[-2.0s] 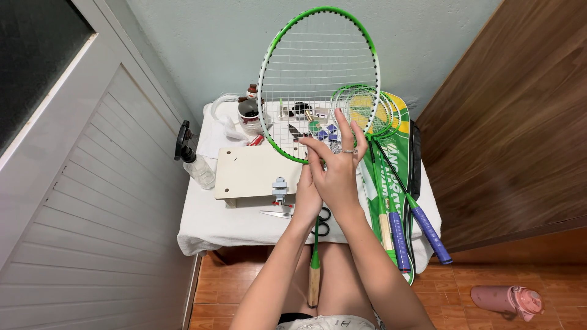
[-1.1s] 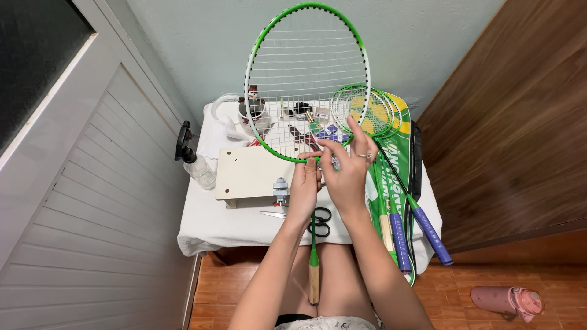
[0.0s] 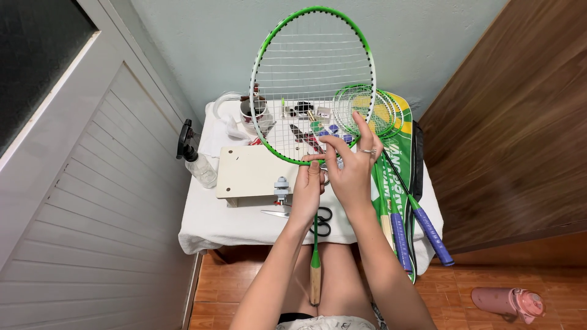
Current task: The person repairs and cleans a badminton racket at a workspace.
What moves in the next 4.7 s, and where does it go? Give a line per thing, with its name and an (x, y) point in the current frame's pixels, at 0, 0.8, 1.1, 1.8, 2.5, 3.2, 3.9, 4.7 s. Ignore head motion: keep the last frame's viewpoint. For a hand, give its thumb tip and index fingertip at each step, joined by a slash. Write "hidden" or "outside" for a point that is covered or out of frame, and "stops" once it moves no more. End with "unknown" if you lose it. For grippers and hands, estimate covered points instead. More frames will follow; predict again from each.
green and white badminton racket with bare wooden handle: (315, 166) (315, 167) (316, 166) (317, 166) (316, 167) (316, 167) (295, 144) (316, 123)
left hand: (314, 161)/(326, 160) (315, 161)/(327, 160) (315, 161)/(327, 161) (316, 162)/(326, 162) (315, 162)/(328, 161) (314, 162)/(328, 162) (291, 137)/(307, 134) (310, 193)/(309, 180)
right hand: (328, 148)/(324, 141) (333, 149)/(326, 140) (330, 150)/(324, 142) (326, 156)/(320, 148) (349, 148)/(345, 138) (347, 148)/(343, 139) (327, 224)/(320, 210) (320, 247)/(313, 238)

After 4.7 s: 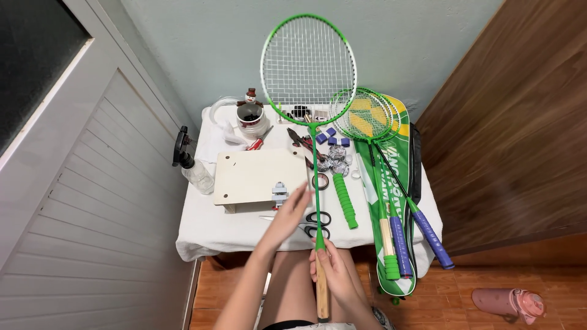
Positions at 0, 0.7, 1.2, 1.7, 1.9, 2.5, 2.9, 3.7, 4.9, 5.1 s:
green and white badminton racket with bare wooden handle: (313, 127) (304, 113) (298, 142) (297, 148) stops
clear spray bottle with black trigger: (194, 169) (194, 169) (194, 169) (194, 169) (194, 169) (194, 169) (196, 162) (352, 221) (344, 198) (337, 203)
folded white cloth: (214, 142) (214, 142) (214, 142) (214, 142) (214, 142) (214, 142) (214, 142) (214, 142) (264, 126) (284, 139)
left hand: (307, 197)/(307, 184) (303, 261)/(303, 253) (299, 248)/(310, 255) (298, 246)/(313, 252) (298, 246)/(312, 254) (212, 173)/(181, 169) (182, 148)/(176, 147) (327, 165)/(348, 142) (226, 110)/(252, 104) (249, 117)/(275, 113)
right hand: (318, 251)/(311, 242) (292, 252)/(291, 236) (293, 243)/(291, 239) (293, 242)/(292, 243) (294, 242)/(292, 241) (320, 239)/(315, 233) (341, 232)/(331, 227) (369, 214)/(339, 203) (330, 188)/(333, 157) (324, 191)/(325, 161)

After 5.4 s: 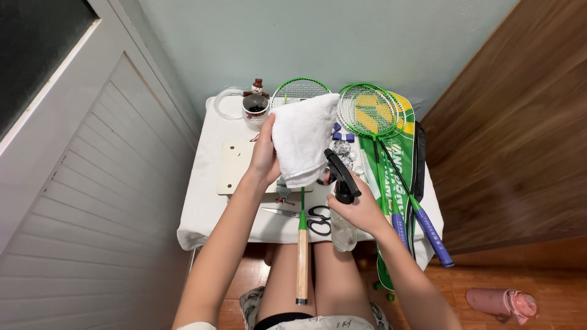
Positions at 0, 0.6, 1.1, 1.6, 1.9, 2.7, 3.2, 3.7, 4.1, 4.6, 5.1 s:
green and white badminton racket with bare wooden handle: (303, 143) (303, 143) (303, 143) (303, 143) (303, 143) (303, 143) (303, 143) (303, 143) (304, 136) (346, 122) (372, 102)
clear spray bottle with black trigger: (343, 213) (355, 236) (351, 246) (349, 244) (342, 232) (221, 117) (231, 117) stops
folded white cloth: (302, 138) (302, 155) (301, 161) (296, 172) (285, 176) (157, 260) (192, 209) (338, 230) (375, 217) (310, 238) (338, 175)
left hand: (272, 115)/(298, 113) (273, 133)/(297, 131) (272, 138)/(297, 137) (268, 148)/(292, 147) (254, 155)/(279, 152) (126, 238)/(140, 221) (144, 202)/(169, 186) (303, 198)/(309, 201) (322, 243)/(289, 220) (318, 260)/(319, 247) (320, 258)/(315, 242)
right hand: (329, 199)/(327, 178) (338, 221)/(335, 199) (331, 233)/(328, 210) (330, 231)/(328, 212) (322, 221)/(319, 197) (206, 122)/(218, 95) (231, 122)/(243, 97) (354, 235)/(345, 224) (379, 227)/(378, 210) (312, 262)/(303, 247) (331, 205)/(330, 183)

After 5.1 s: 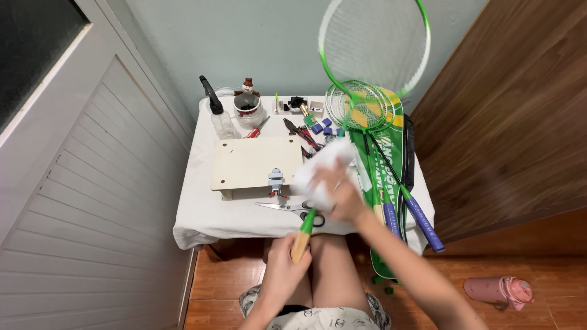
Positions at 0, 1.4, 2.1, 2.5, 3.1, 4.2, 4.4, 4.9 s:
green and white badminton racket with bare wooden handle: (355, 103) (357, 32) (367, 97) (326, 143) (328, 156) (302, 174) (300, 193) (305, 220)
folded white cloth: (323, 172) (327, 105) (353, 112) (312, 157) (339, 158) (358, 174) (372, 151) (385, 98)
left hand: (307, 253)/(302, 238) (300, 235)/(297, 237) (272, 276)/(269, 269) (298, 235)/(298, 233) (291, 236)/(291, 241) (274, 249)/(275, 258) (275, 265)/(277, 264) (251, 272)/(253, 269)
right hand: (317, 202)/(315, 180) (323, 134)/(315, 115) (336, 143)/(342, 122) (301, 188)/(306, 169) (325, 188)/(336, 161) (379, 177)/(365, 160) (385, 154)/(372, 142) (399, 82)/(386, 87)

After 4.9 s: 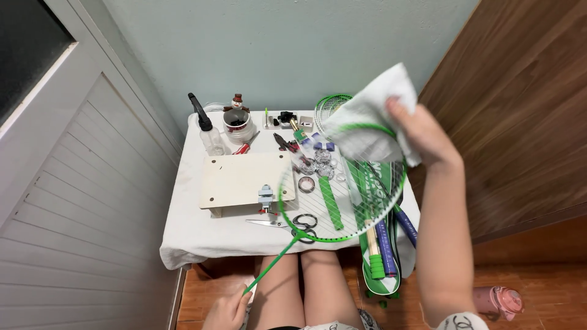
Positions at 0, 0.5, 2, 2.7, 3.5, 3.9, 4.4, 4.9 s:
green and white badminton racket with bare wooden handle: (300, 236) (319, 195) (308, 173) (300, 216) (326, 176) (314, 183) (295, 182) (314, 151)
folded white cloth: (375, 117) (333, 173) (338, 194) (387, 111) (338, 155) (392, 154) (386, 125) (292, 196)
left hand: (246, 293)/(247, 289) (260, 277)/(261, 278) (281, 254)/(282, 261) (247, 284)/(247, 282) (279, 254)/(279, 257) (272, 255)/(270, 259) (265, 264)/(266, 268) (293, 233)/(295, 235)
right hand: (388, 102)/(375, 106) (307, 201)/(311, 173) (353, 196)/(338, 180) (402, 103)/(391, 82) (307, 171)/(317, 141) (401, 148)/(397, 136) (375, 128)/(365, 140) (315, 173)/(297, 173)

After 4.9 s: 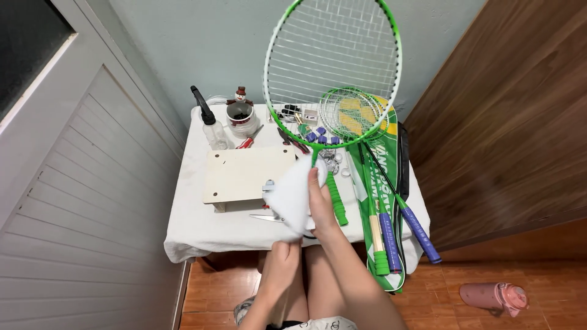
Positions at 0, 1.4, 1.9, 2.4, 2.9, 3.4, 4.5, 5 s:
green and white badminton racket with bare wooden handle: (316, 148) (308, 107) (303, 177) (263, 147) (317, 98) (324, 129) (294, 104) (220, 75)
folded white cloth: (293, 194) (297, 199) (388, 116) (365, 130) (284, 212) (300, 194) (288, 215) (303, 204)
left hand: (294, 231)/(296, 233) (287, 250)/(286, 254) (249, 281)/(244, 278) (242, 266)/(242, 264) (300, 251)/(301, 254) (306, 264)/(304, 255) (301, 265)/(298, 270) (272, 260)/(270, 263)
right hand: (317, 171)/(299, 170) (317, 187)/(304, 178) (413, 102)/(390, 97) (398, 124)/(384, 118) (302, 195)/(289, 193) (306, 189)/(304, 185) (289, 234)/(284, 215) (324, 191)/(311, 186)

